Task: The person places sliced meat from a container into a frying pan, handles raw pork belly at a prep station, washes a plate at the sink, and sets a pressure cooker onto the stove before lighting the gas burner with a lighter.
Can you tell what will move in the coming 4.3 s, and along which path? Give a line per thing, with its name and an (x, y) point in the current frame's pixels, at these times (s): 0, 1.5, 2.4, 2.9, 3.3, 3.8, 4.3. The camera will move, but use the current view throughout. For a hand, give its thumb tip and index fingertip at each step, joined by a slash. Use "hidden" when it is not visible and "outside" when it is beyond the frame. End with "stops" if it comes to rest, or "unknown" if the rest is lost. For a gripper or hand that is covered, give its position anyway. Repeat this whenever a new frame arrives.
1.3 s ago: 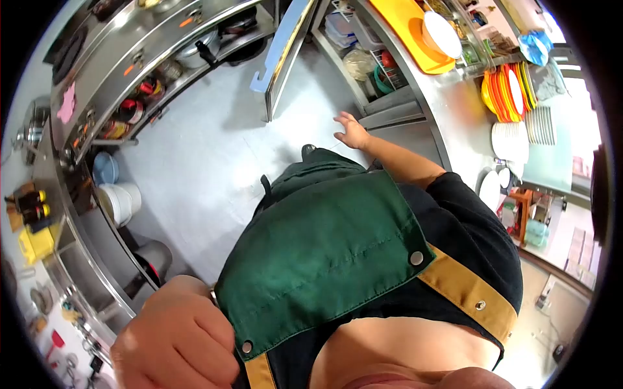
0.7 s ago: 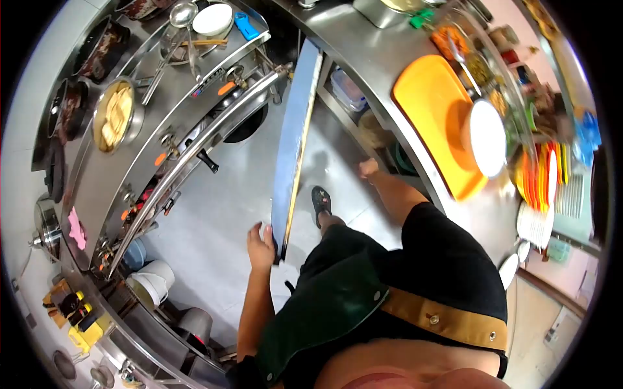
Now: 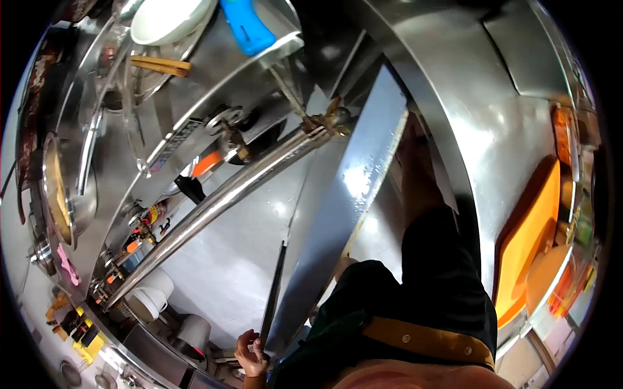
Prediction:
clear plastic container with blue clips: hidden (184, 363) (78, 233) (94, 208) (85, 214) (76, 224) (75, 225)
clear blue-rimmed container lid: hidden outside (66, 239) (76, 220) (61, 236) (59, 241) (57, 241)
steel fridge door: (336, 209) outside hidden hidden hidden hidden hidden
left hand: (257, 338)/(253, 333) outside (60, 266)/(65, 262) (60, 250)/(66, 246) (64, 272)/(67, 266) (68, 279)/(71, 277) (66, 276)/(68, 277)
right hand: (399, 129)/(403, 127) outside (56, 267)/(65, 251) (71, 222)/(81, 220) (63, 268)/(66, 255) (67, 289)/(54, 273) (68, 294)/(55, 277)

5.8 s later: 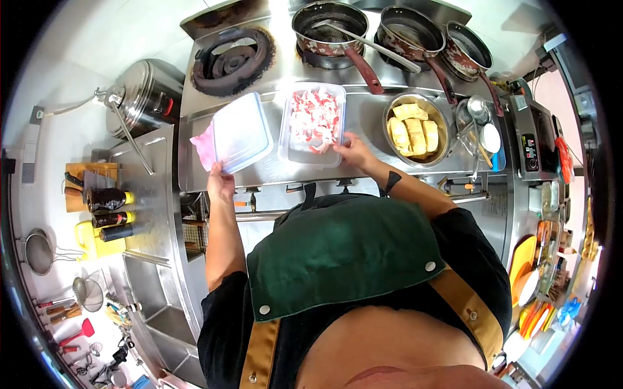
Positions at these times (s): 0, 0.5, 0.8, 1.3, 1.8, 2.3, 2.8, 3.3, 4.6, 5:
clear plastic container with blue clips: (312, 126) (323, 138) (328, 137) (329, 135) (328, 136) (321, 129) (326, 136) (330, 138) (330, 135) (308, 133)
large clump of sliced meat: (315, 118) (315, 118) (319, 124) (319, 125) (318, 125) (310, 119) (318, 129) (317, 131) (328, 142) (322, 113)
left hand: (218, 163)/(218, 161) (267, 155)/(262, 150) (314, 148)/(301, 137) (318, 152)/(305, 147) (316, 151)/(301, 144) (311, 148)/(296, 143) (311, 149)/(303, 145) (312, 145)/(300, 148) (320, 153)/(302, 147) (289, 144)/(274, 141)
right hand: (335, 148)/(344, 135) (352, 156)/(355, 149) (333, 147)/(338, 134) (336, 122)/(336, 128) (336, 123)/(329, 127) (335, 113)/(324, 121) (313, 112)/(333, 99) (312, 121)/(325, 109) (329, 139)/(327, 130) (331, 116)/(331, 102)

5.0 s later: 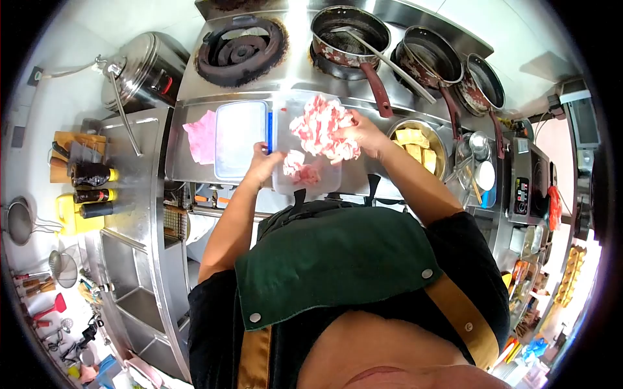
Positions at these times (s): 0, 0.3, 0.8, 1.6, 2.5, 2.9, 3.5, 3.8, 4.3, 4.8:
clear plastic container with blue clips: (307, 144) (296, 126) (273, 138) (295, 115) (310, 128) (325, 139) (319, 123) (322, 110) (315, 116) (271, 157)
large clump of sliced meat: (326, 128) (359, 71) (455, 53) (429, 59) stops
small clump of sliced meat: (301, 168) (301, 168) (301, 168) (301, 168) (316, 165) (317, 179) (332, 147) (421, 55) (435, 59) hidden
left hand: (285, 153)/(270, 146) (273, 144)/(258, 134) (249, 166)/(233, 156) (276, 143)/(251, 132) (284, 147)/(264, 133) (299, 150)/(277, 135) (297, 126)/(272, 120) (295, 119)/(279, 119) (293, 133)/(269, 127) (257, 189)/(234, 183)
right hand: (335, 134)/(336, 117) (379, 76)/(366, 65) (454, 44)/(458, 54) (339, 104)/(324, 70) (333, 179)/(304, 153) (335, 194)/(311, 177) (336, 160)/(318, 141) (412, 60)/(402, 48) (442, 47)/(442, 48) (322, 146)/(314, 143)

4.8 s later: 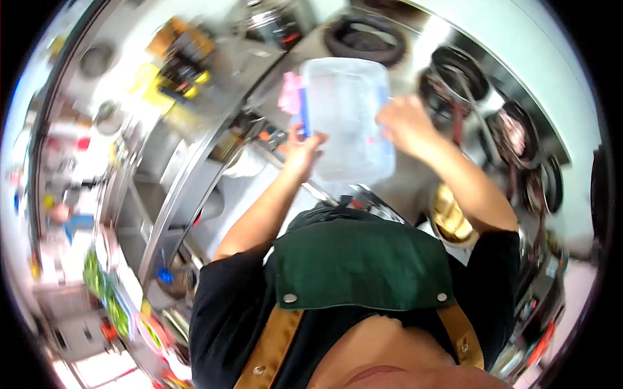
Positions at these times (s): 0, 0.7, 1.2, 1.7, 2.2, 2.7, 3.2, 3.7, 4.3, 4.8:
clear plastic container with blue clips: (347, 121) (278, 181) (269, 202) (237, 274) (235, 363) (251, 386) outside outside (150, 339) (150, 338)
pink colander of green peppers: (154, 334) (154, 334) (154, 334) (154, 334) (154, 334) (154, 334) (153, 334) (147, 330) (125, 291) (124, 290)
left hand: (322, 135)/(306, 124) (244, 214)/(241, 201) (251, 231)/(253, 226) (230, 302)/(238, 299) (235, 378)/(239, 372) outside/(249, 385) outside outside (146, 349)/(149, 346) (140, 335)/(137, 339)
right hand: (391, 133)/(386, 125) (306, 226)/(307, 222) (523, 123)/(524, 115) (299, 175)/(299, 171) (193, 304)/(193, 300) (162, 328)/(165, 329) (154, 331)/(157, 332) (145, 322)/(145, 321) (129, 291)/(129, 290) (128, 289)/(129, 289)

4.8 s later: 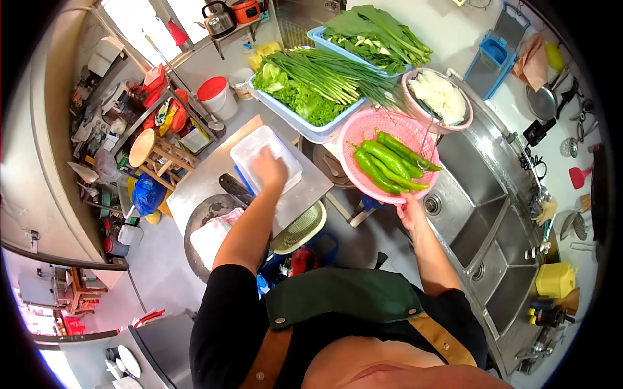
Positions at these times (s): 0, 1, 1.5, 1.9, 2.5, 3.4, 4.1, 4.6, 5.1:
pink colander of green peppers: (389, 156) (382, 139) stops
slab of raw pork belly: (213, 238) (213, 238) (226, 241) (225, 239) (216, 239) (213, 248) (209, 244) (203, 232) (207, 229)
dark-bladed butcher knife: (235, 188) (235, 188) (235, 188) (233, 192) (254, 216) (260, 267) (241, 224) (251, 226) (256, 225)
left hand: (280, 159)/(266, 145) (310, 197)/(309, 186) (236, 269)/(211, 255) (233, 261)/(223, 239) (191, 259)/(175, 251) (185, 288)/(188, 283) (207, 285)/(219, 281) (194, 268)/(193, 259) (198, 270)/(186, 282)
right hand: (404, 191)/(402, 191) (373, 205)/(372, 206) (255, 218)/(254, 214) (242, 207)/(248, 196) (269, 230)/(266, 213) (283, 273)/(283, 269) (256, 235)/(258, 229) (269, 239)/(271, 234) (275, 239)/(277, 226)

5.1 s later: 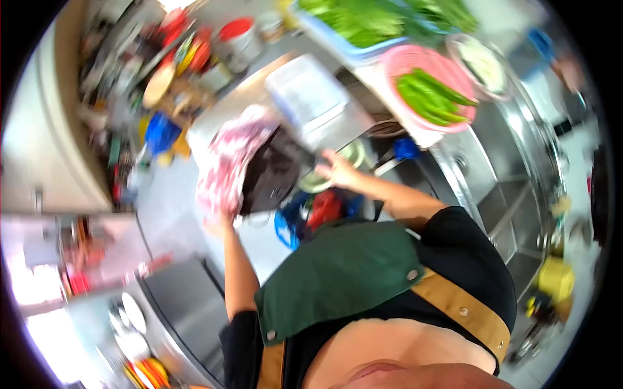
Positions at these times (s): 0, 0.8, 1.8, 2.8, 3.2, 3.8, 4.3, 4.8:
dark-bladed butcher knife: (299, 152) (506, 288) (498, 260) (455, 107) (458, 126) hidden hidden hidden
broad steel cleaver: hidden hidden hidden hidden (577, 252) (401, 207) (268, 177) (279, 173)
left hand: (219, 204)/(204, 219) (457, 245)/(457, 239) (500, 253)/(497, 259) (460, 129)/(456, 117) (454, 167)/(456, 153) (307, 366)/(309, 366) (292, 368)/(290, 368) (280, 347)/(279, 346)
right hand: (317, 169)/(319, 156) (482, 297)/(486, 291) (562, 321)/(559, 319) unknown

